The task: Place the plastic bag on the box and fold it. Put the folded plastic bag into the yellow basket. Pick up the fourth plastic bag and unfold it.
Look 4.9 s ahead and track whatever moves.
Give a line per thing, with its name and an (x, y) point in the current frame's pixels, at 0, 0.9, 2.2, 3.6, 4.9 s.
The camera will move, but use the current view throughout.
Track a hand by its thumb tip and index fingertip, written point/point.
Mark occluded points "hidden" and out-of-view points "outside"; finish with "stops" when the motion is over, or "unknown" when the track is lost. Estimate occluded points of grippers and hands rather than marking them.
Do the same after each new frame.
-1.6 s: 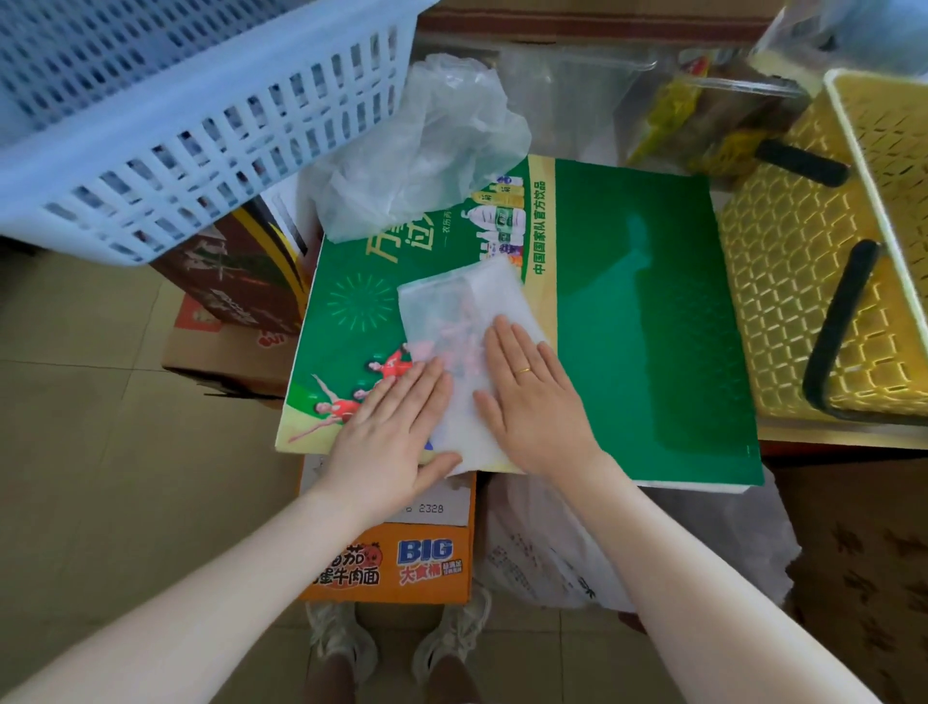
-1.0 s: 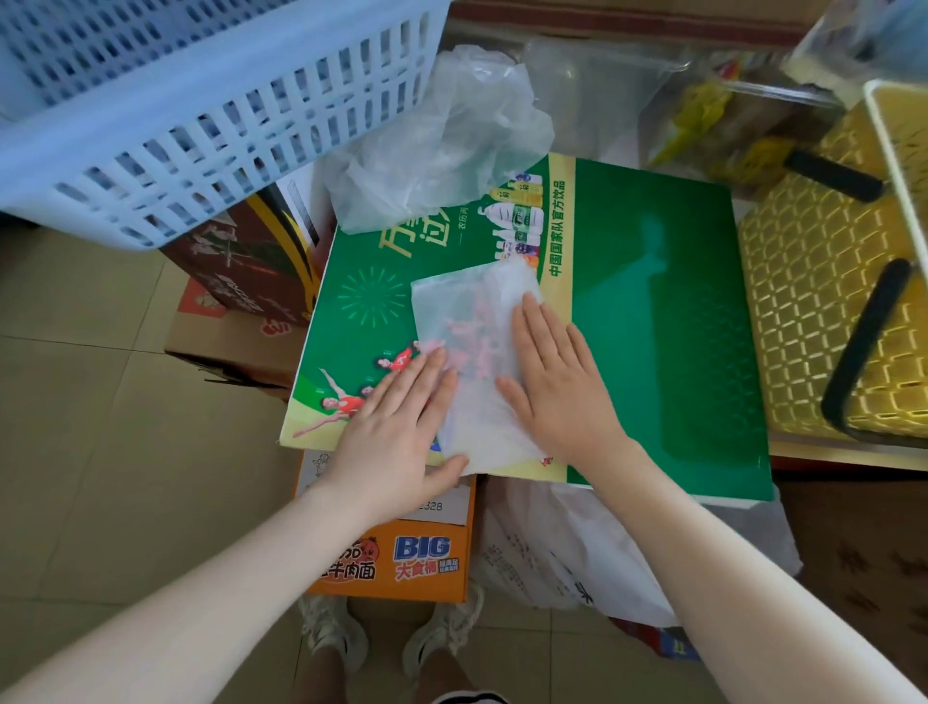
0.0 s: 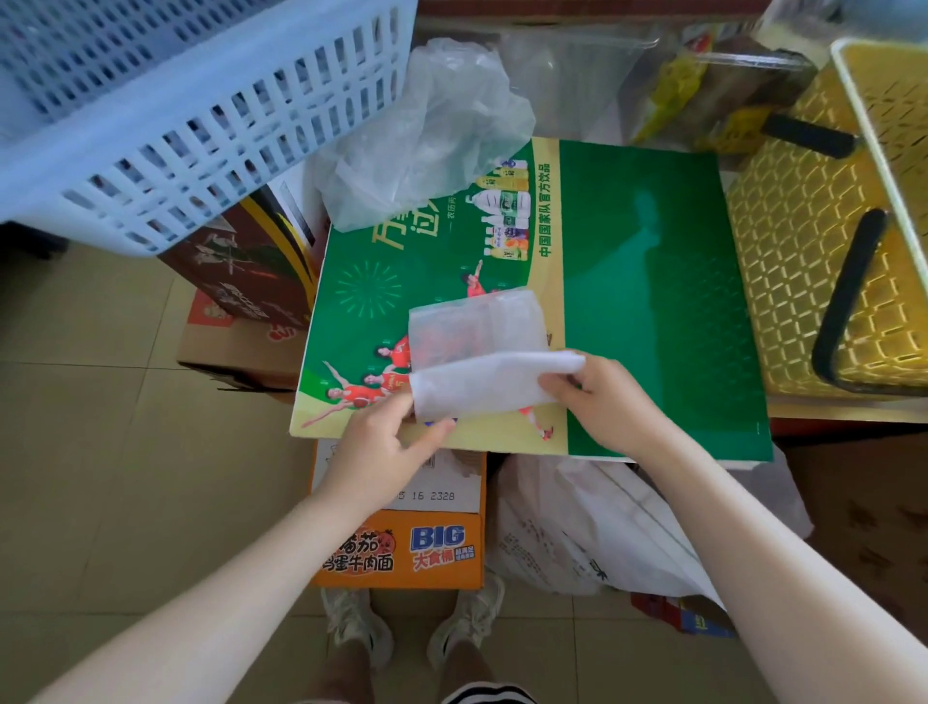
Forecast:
translucent white plastic bag: (481, 356) (476, 350) (476, 351) (876, 290) hidden
translucent white plastic bag: (425, 136) (425, 136) (425, 136) (425, 136) (511, 240)
left hand: (454, 419)/(448, 404) (423, 359)/(442, 321) (459, 419)/(456, 322) (771, 313)/(771, 305) (454, 289)/(455, 291)
right hand: (542, 375)/(541, 392) (529, 305)/(544, 322) (525, 353)/(525, 298) (906, 295)/(911, 298) (493, 319)/(486, 288)

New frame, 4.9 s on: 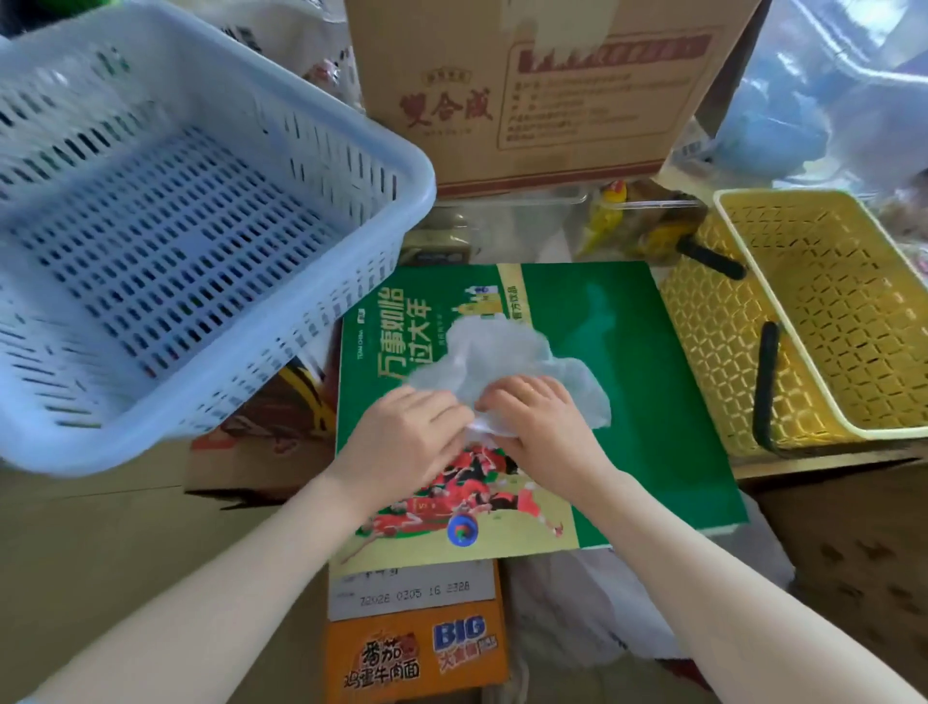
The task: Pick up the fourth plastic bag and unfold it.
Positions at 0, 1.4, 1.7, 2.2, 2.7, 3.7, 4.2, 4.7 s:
translucent white plastic bag: (500, 372) (446, 692) outside outside outside (574, 675) (526, 614) (537, 619)
left hand: (463, 425)/(462, 424) (345, 561)/(340, 564) outside/(444, 606) (360, 596)/(369, 632) (404, 658)/(398, 640) (487, 627)/(489, 594) (490, 547)/(468, 561) (543, 597)/(499, 578)
right hand: (494, 436)/(484, 411) (534, 604)/(523, 633) (443, 594)/(423, 616) (517, 619)/(541, 668) (441, 672)/(466, 662) (673, 597)/(664, 617) (726, 534)/(712, 521) (551, 569)/(552, 532)

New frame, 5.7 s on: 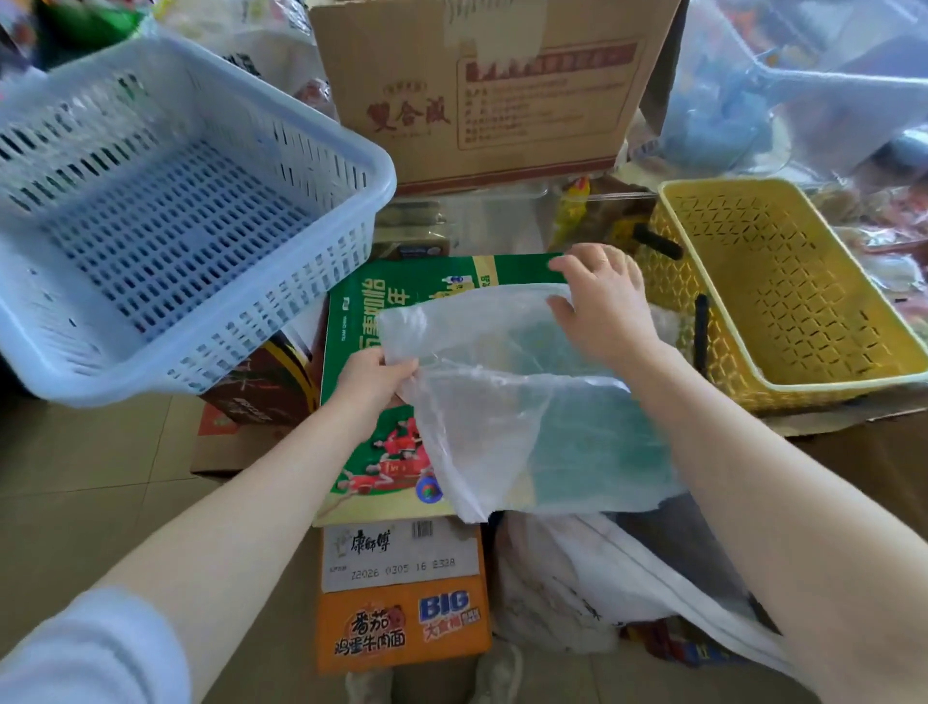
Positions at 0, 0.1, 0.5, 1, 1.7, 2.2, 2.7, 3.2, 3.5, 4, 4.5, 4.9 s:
translucent white plastic bag: (522, 399) (499, 397) (500, 387) (459, 397) (461, 396) (455, 420) (409, 487) (410, 507) (415, 525) (444, 486) (440, 494) (482, 450)
left hand: (413, 360)/(416, 359) (405, 343)/(400, 343) (462, 490)/(451, 451) (347, 474)/(358, 437) (375, 444)/(382, 435) (307, 505)/(327, 497) (264, 428)/(280, 440) (310, 423)/(306, 429) (298, 464)/(295, 454) (295, 440)/(315, 420) (324, 398)/(338, 390) (334, 354)/(345, 359)
right hand: (553, 293)/(552, 265) (518, 358)/(513, 334) (476, 467)/(491, 412) (514, 470)/(519, 441) (661, 469)/(648, 456) (579, 514)/(560, 496) (425, 586)/(422, 512) (347, 414)/(331, 388) (412, 421)/(410, 414) (521, 370)/(529, 378) (510, 436)/(509, 434) (536, 344)/(545, 359)

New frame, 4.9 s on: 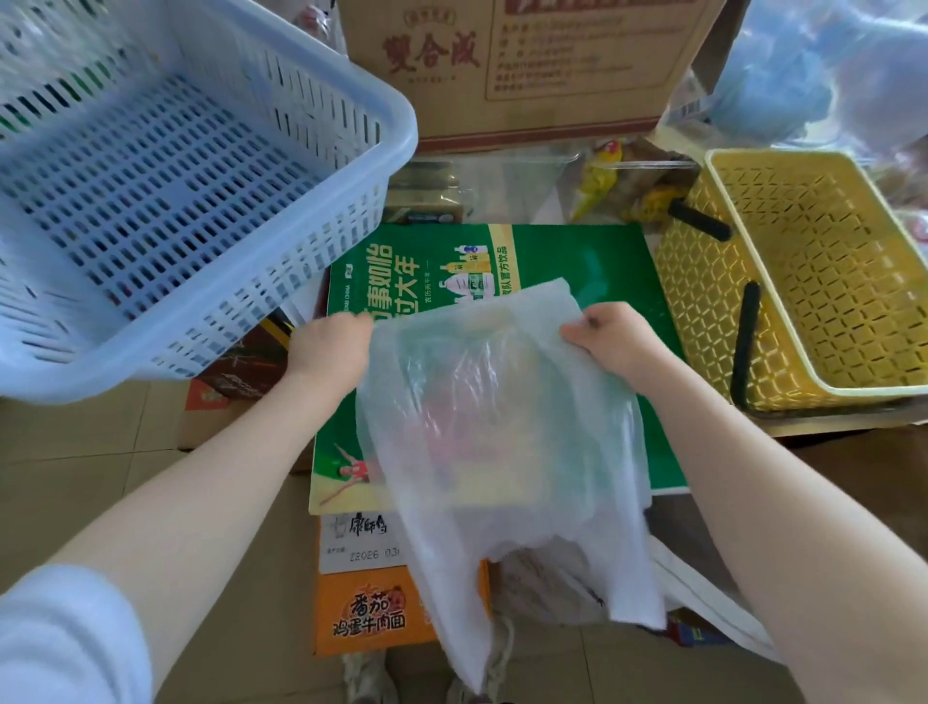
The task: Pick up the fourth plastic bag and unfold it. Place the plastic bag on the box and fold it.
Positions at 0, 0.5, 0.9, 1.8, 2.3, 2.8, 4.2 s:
translucent white plastic bag: (500, 443) (476, 453) (478, 487) (464, 459) (495, 440) (486, 443) (455, 448)
left hand: (338, 333)/(350, 339) (429, 344)/(431, 311) (411, 364)/(386, 369) (363, 363)/(331, 387) (466, 384)/(450, 333) (425, 404)/(437, 383) (347, 409)/(358, 423)
right hand: (562, 328)/(570, 345) (450, 334)/(451, 322) (503, 406)/(506, 393) (584, 367)/(616, 383) (487, 370)/(496, 325) (553, 416)/(556, 385) (517, 449)/(525, 455)

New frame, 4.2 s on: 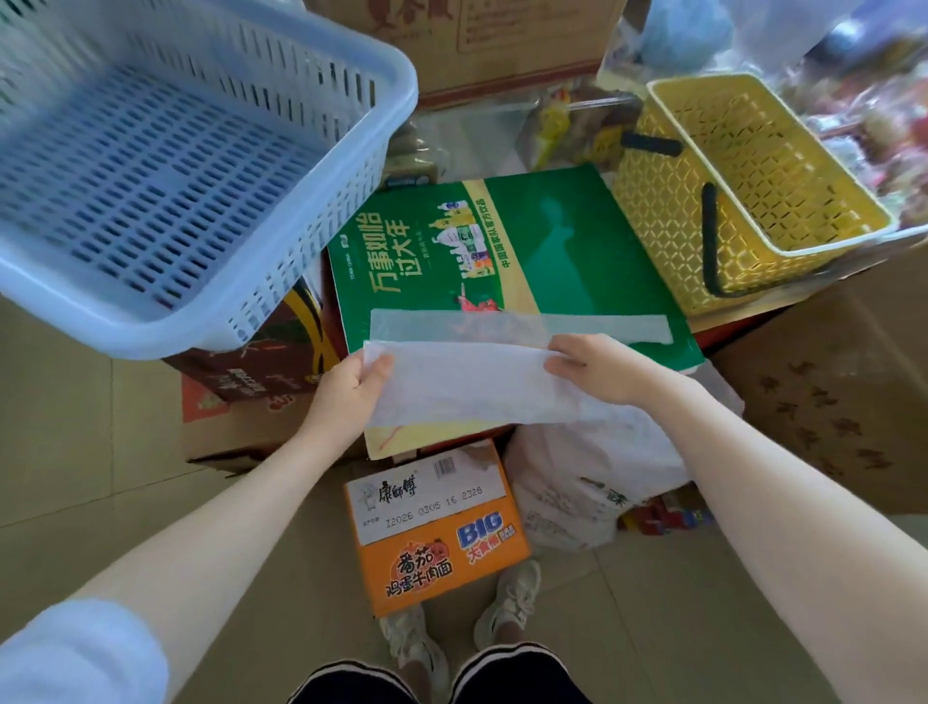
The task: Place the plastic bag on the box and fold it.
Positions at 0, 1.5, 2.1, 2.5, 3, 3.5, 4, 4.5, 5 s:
translucent white plastic bag: (493, 370) (506, 357) (504, 358) (502, 359) (506, 359) (510, 360) (570, 355) (583, 335) (554, 324)
left hand: (391, 353)/(400, 369) (452, 375)/(421, 311) (459, 383)/(422, 305) (553, 358)/(523, 304) (559, 404)/(517, 332) (557, 402)/(510, 356) (577, 368)/(563, 312) (609, 459)/(576, 381) (536, 361)/(532, 373)
right hand: (547, 360)/(552, 367) (566, 314)/(570, 315) (532, 343)/(551, 303) (587, 349)/(618, 310) (584, 348)/(614, 308) (561, 346)/(574, 340) (627, 374)/(626, 378) (642, 359)/(630, 357) (596, 321)/(611, 339)

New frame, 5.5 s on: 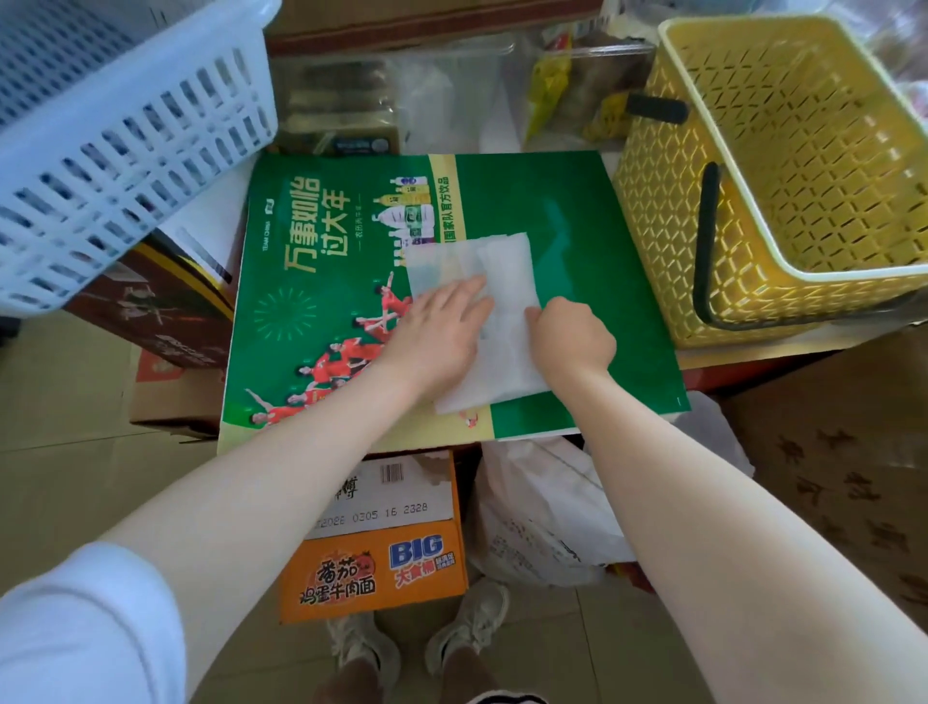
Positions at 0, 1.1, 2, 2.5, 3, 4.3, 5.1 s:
translucent white plastic bag: (486, 319) (473, 317) (483, 321) (476, 315) (473, 315) (491, 351) (476, 342)
left hand: (467, 324)/(488, 280) (464, 380)/(447, 330) (488, 385)/(454, 305) (492, 388)/(454, 304) (480, 415)/(464, 353) (435, 320)/(421, 314) (467, 374)/(452, 300)
right hand: (542, 303)/(551, 323) (512, 330)/(533, 302) (492, 279)/(505, 238) (523, 377)/(517, 346) (548, 369)/(536, 359) (555, 321)/(557, 343) (459, 356)/(477, 318)

